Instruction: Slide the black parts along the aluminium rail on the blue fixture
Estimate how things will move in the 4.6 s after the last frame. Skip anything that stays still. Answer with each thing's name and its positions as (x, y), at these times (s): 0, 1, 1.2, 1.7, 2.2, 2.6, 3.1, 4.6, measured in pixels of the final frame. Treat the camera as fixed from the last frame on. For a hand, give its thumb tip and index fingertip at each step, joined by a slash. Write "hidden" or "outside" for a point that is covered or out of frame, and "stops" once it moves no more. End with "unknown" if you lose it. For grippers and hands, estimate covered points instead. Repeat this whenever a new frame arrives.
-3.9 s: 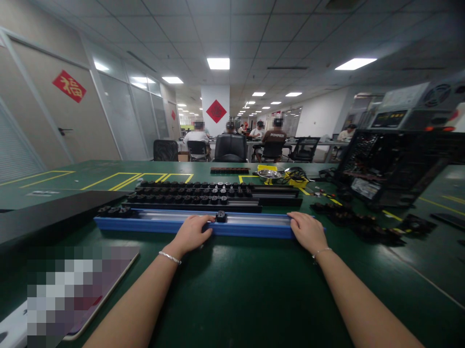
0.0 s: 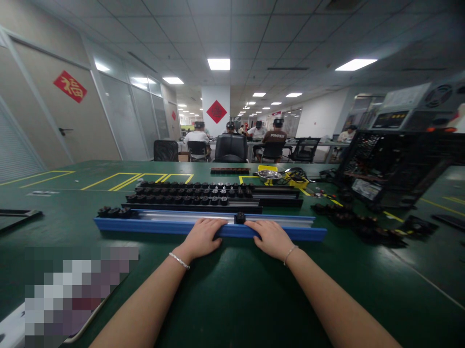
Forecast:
small black plastic part: (240, 217) (243, 218) (245, 218) (248, 218) (250, 218) (251, 218) (255, 219) (263, 218)
right hand: (256, 236)/(245, 223) (261, 235)/(248, 224) (263, 235)/(250, 224) (265, 233)/(252, 224) (265, 233)/(254, 225) (266, 232)/(255, 226) (266, 231)/(259, 228) (271, 229)/(269, 228)

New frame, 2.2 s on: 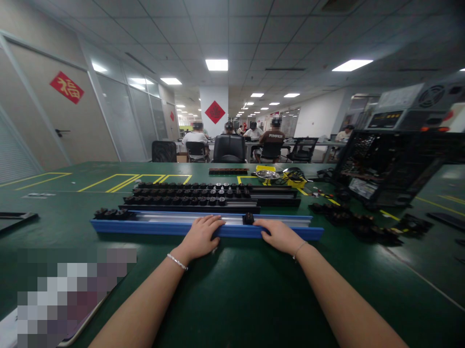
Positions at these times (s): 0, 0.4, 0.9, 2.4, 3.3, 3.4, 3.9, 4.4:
small black plastic part: (248, 218) (249, 218) (252, 219) (261, 218) (266, 219) stops
right hand: (263, 233)/(252, 225) (263, 232)/(253, 226) (264, 231)/(257, 228) (269, 229)/(266, 228) (262, 219)/(263, 218) stops

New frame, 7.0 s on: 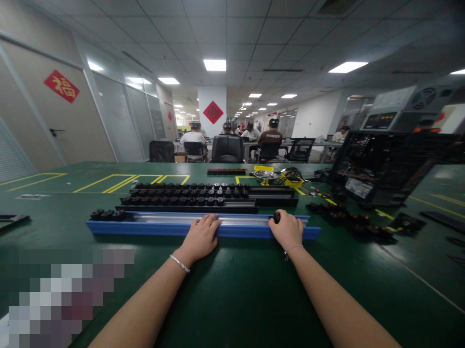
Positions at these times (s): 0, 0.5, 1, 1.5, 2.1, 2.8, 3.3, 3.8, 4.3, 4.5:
small black plastic part: (277, 217) (279, 218) (282, 218) (282, 218) (285, 218) (288, 218) (290, 218) (293, 218) stops
right hand: (273, 219)/(275, 214) (275, 219)/(277, 217) (277, 219)/(279, 219) (278, 219)/(280, 220) (280, 219)/(282, 221) (284, 219)/(285, 219) (286, 219)/(287, 218) (288, 219)/(289, 218) (290, 219)/(292, 217) (292, 219)/(293, 217)

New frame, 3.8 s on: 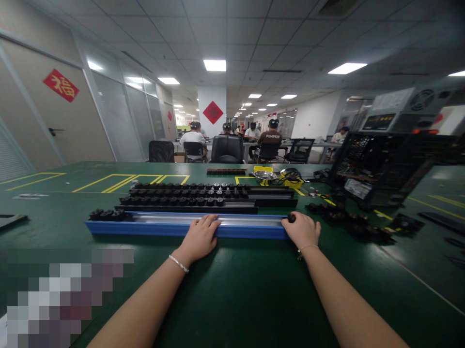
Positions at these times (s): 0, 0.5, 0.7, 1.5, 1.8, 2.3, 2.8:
small black plastic part: (292, 218) (295, 218) (296, 218) (301, 218) (303, 219) (306, 219) (308, 218)
right hand: (287, 219)/(288, 218) (289, 219)/(292, 218) (291, 220)/(293, 217) (296, 220)/(300, 216) (297, 219)/(304, 215) (298, 218)/(305, 216) (301, 218)/(307, 217)

